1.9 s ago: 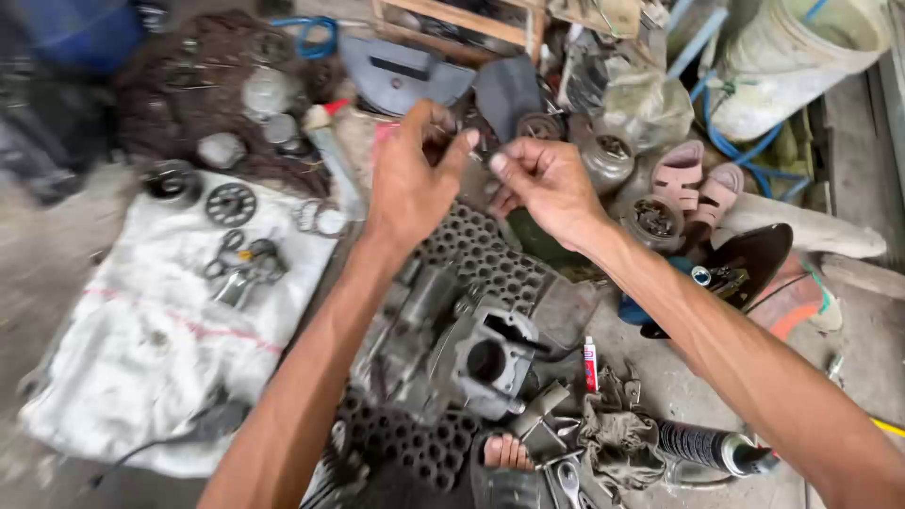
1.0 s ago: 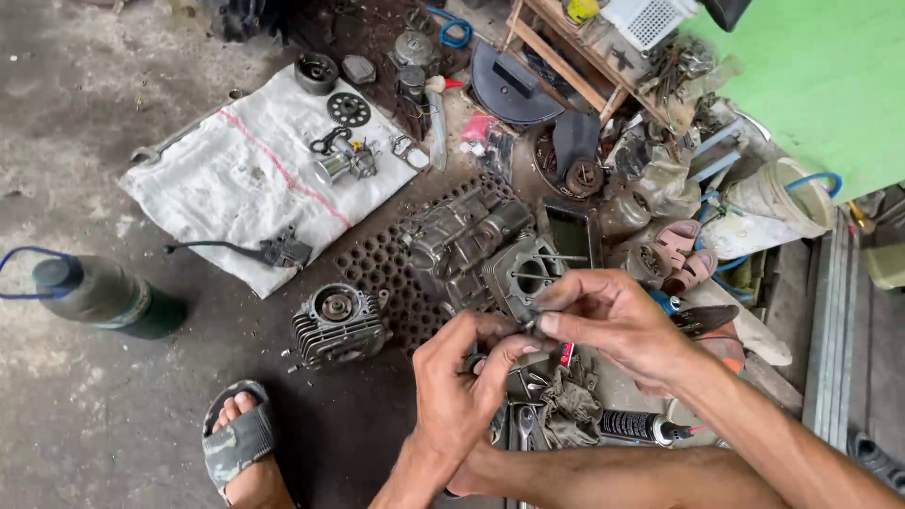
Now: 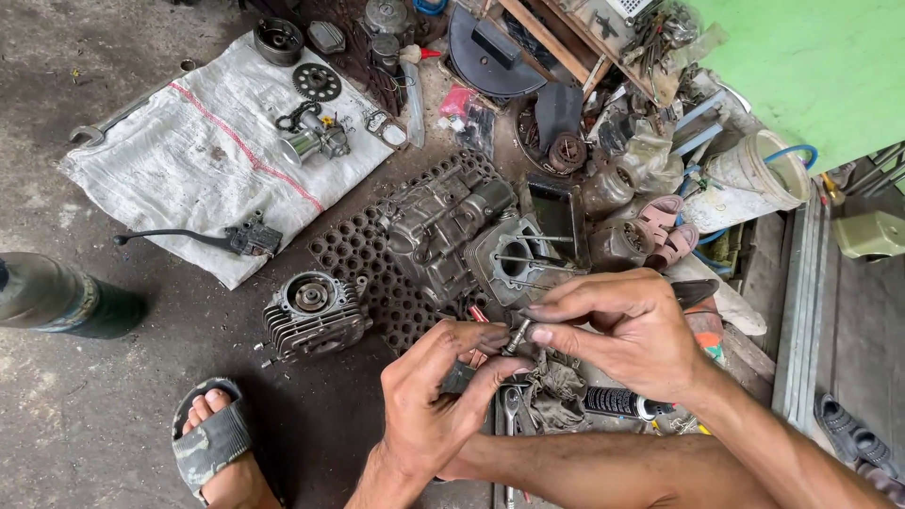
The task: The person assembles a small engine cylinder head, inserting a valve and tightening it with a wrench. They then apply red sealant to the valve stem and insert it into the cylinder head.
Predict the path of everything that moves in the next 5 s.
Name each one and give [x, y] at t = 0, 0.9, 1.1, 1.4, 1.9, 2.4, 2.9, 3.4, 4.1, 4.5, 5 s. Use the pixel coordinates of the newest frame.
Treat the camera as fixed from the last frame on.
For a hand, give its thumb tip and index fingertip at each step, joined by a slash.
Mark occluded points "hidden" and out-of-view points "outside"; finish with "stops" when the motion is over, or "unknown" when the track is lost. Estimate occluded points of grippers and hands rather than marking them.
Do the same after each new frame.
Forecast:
small metal bolt with washer: [518, 336] [514, 345] [517, 344] [521, 347] [524, 347] [516, 336] [510, 354] [479, 364] [501, 302] [603, 369] [570, 363]
thin black chain tensioner arm: hidden hidden hidden hidden hidden hidden hidden hidden [421, 361] [459, 341] [433, 382]
left hand: [520, 360]/[504, 335] [518, 371]/[515, 342] [520, 369]/[516, 344] [523, 376]/[521, 331] [523, 368]/[525, 353] [512, 367]/[502, 352] [501, 373]/[496, 360] [502, 372]/[463, 354] [386, 366]/[382, 376] [470, 359]/[451, 360] [420, 413]/[415, 420]
right hand: [538, 339]/[536, 318] [534, 336]/[528, 316] [538, 327]/[523, 323] [537, 329]/[524, 332] [539, 325]/[525, 334] [521, 353]/[523, 359] [518, 360]/[509, 357] [496, 370]/[486, 356] [512, 327]/[504, 306] [612, 383]/[606, 372] [589, 370]/[580, 363]

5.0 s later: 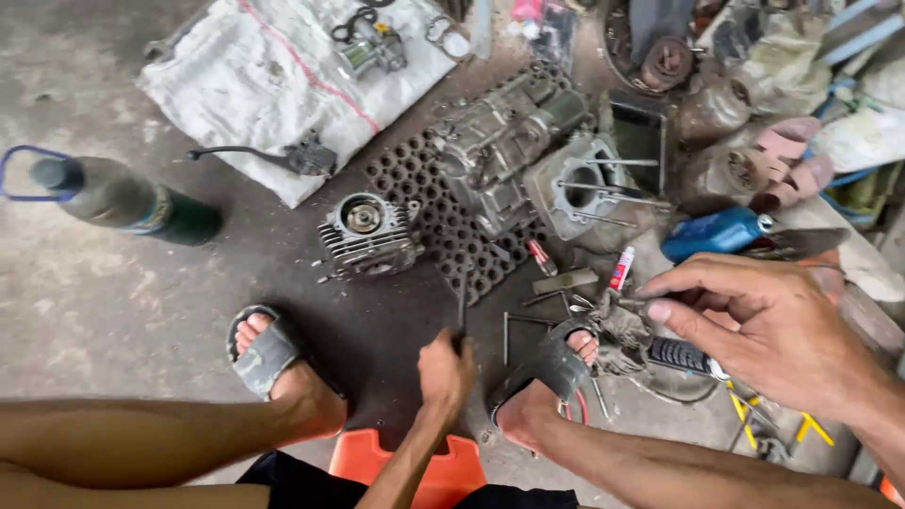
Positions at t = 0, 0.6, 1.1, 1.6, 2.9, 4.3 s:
small metal bolt with washer: [632, 301] [524, 274] [444, 222] [396, 208] [375, 211] [370, 212]
thin black chain tensioner arm: [462, 304] [294, 302] [279, 287] [248, 220] [267, 225] [350, 267]
left hand: [466, 339]/[461, 346] [401, 335]/[392, 352] [402, 320]/[395, 327] [404, 287]/[398, 291] [386, 274]/[389, 270] [379, 284]/[388, 287]
right hand: [656, 311]/[645, 303] [538, 286]/[533, 274] [456, 240]/[450, 230] [397, 215]/[396, 208] [376, 217]/[379, 209] [369, 217]/[372, 214]

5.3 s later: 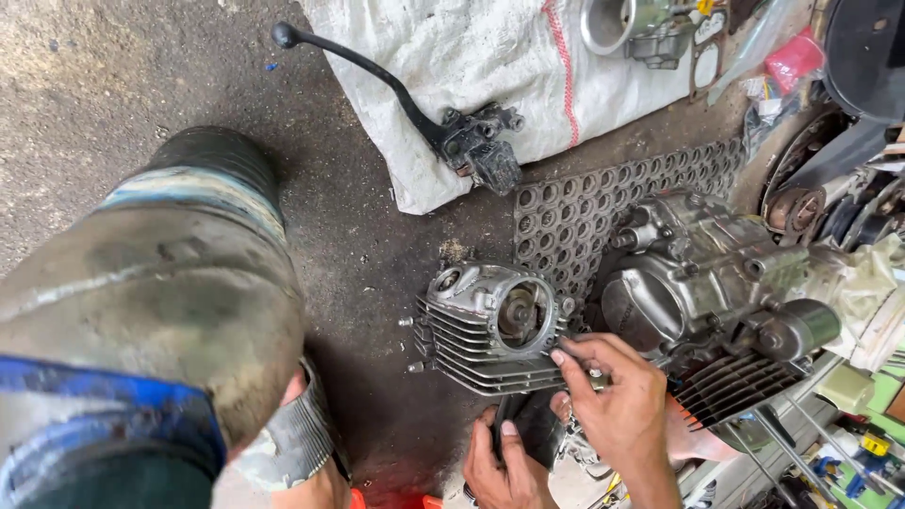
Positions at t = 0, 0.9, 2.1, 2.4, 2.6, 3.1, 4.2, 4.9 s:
small metal bolt with washer: [556, 348] [617, 352] [582, 342] [597, 360] [635, 369] [635, 351] [569, 338] [561, 335]
thin black chain tensioner arm: [501, 416] [500, 398] [525, 401] [535, 407] [529, 402] [517, 399] [534, 412] [518, 440]
left hand: [503, 422]/[497, 405] [498, 412]/[493, 400] [518, 422]/[521, 414] [540, 407]/[534, 410] [529, 413]/[526, 402] [515, 412]/[512, 401] [535, 432]/[525, 405] [527, 456]/[509, 426]
right hand: [558, 348]/[560, 345] [619, 359]/[617, 353] [583, 352]/[579, 352] [599, 370]/[595, 359] [637, 379]/[637, 369] [637, 360]/[636, 352] [563, 351]/[564, 351] [564, 362]/[572, 350]

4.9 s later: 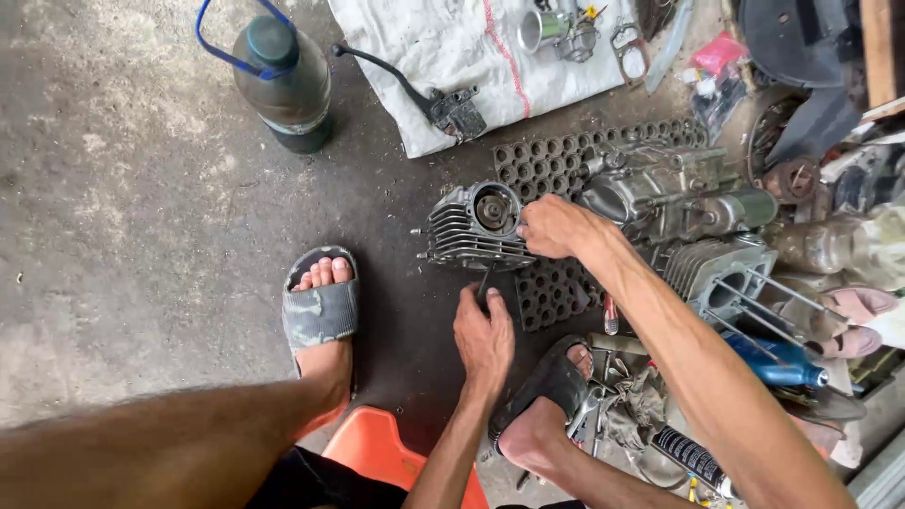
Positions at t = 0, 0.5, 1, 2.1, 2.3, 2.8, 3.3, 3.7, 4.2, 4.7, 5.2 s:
T-handle socket wrench: hidden hidden hidden [610, 408] [622, 431] [702, 261] [667, 191] [641, 178] [628, 172] [635, 201] [623, 174]
left hand: [490, 290]/[483, 287] [495, 299]/[468, 288] [530, 212]/[528, 220] [515, 221]/[524, 219] [538, 230]/[526, 219] [534, 227]/[545, 214] [559, 236]/[563, 220] [564, 235]/[566, 227] [554, 223]/[564, 213] [561, 233]/[563, 230] [558, 230]/[560, 227]
right hand: [522, 240]/[534, 240] [520, 218]/[536, 227] [633, 418]/[634, 428] [606, 413]/[605, 404] [623, 385]/[592, 383] [667, 297]/[667, 277] [638, 207]/[647, 191] [606, 199]/[622, 185] [619, 200]/[638, 167] [599, 203]/[607, 186] [668, 197]/[745, 142]

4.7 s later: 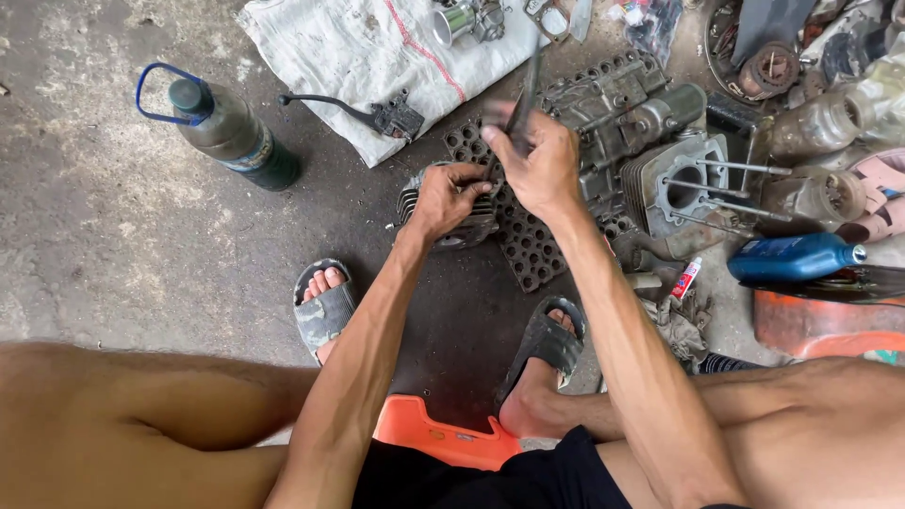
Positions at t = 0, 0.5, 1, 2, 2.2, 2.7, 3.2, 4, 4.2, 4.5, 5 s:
T-handle socket wrench: [515, 124] [509, 109] [510, 123] [516, 102] [518, 103] [540, 120] [529, 108] [535, 112] [536, 114] [523, 126] [520, 128]
left hand: [494, 182]/[494, 179] [491, 181]/[496, 179] [486, 184]/[498, 172] [526, 129]/[520, 144] [523, 132]/[531, 126] [563, 156]/[550, 145] [517, 139]/[533, 113] [535, 141]/[528, 103] [527, 152]/[514, 131] [513, 156]/[519, 149] [501, 171]/[510, 160]
right hand: [486, 137]/[486, 120] [513, 105]/[582, 41] [521, 66]/[561, 112] [543, 83]/[593, 111] [551, 76]/[569, 73] [537, 96]/[582, 117] [554, 134]/[533, 63] [582, 116]/[560, 90] [533, 128]/[513, 104] [508, 134]/[523, 125] [504, 140]/[524, 131]

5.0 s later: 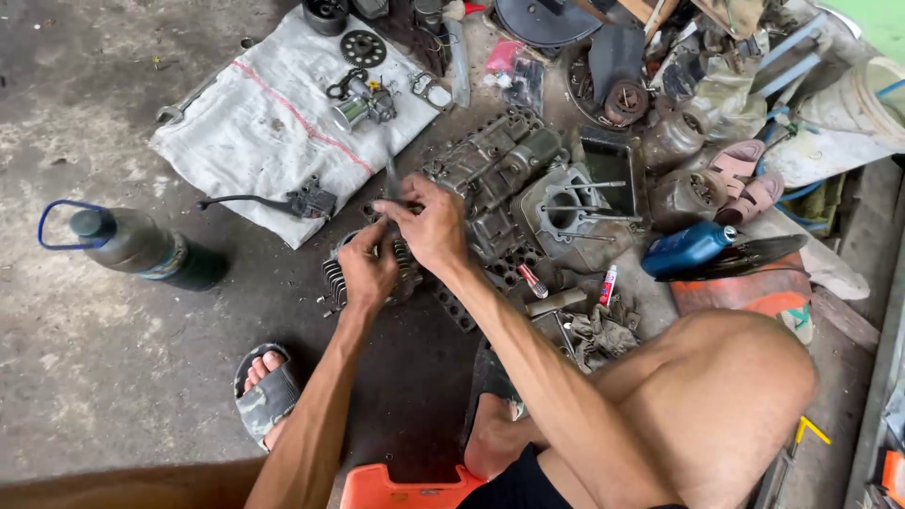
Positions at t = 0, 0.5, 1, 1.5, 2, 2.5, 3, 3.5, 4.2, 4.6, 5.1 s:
thin black chain tensioner arm: hidden hidden hidden hidden hidden [398, 311] [399, 309] [393, 307] [390, 294] stops
T-handle socket wrench: [392, 195] [394, 200] [393, 186] [404, 197] [383, 195] [393, 206] [393, 201] [392, 207] [405, 201] [394, 202] [410, 198]
left hand: [391, 233]/[396, 222] [397, 235]/[402, 228] [406, 232]/[398, 222] [404, 232]/[402, 234] [352, 276]/[339, 288] [413, 313]/[391, 314] [408, 313]/[402, 313] [396, 301]/[402, 301] [397, 285]/[408, 297] [379, 284]/[397, 292] [383, 287]/[396, 298]
right hand: [374, 208]/[390, 198] [366, 210]/[393, 197] [391, 202]/[381, 192] [382, 205]/[376, 191] [389, 207]/[372, 193] [389, 206]/[382, 196] [385, 196]/[387, 193] [388, 211]/[382, 199] [398, 200]/[405, 188] [391, 197]/[398, 187] [405, 188]/[416, 189]

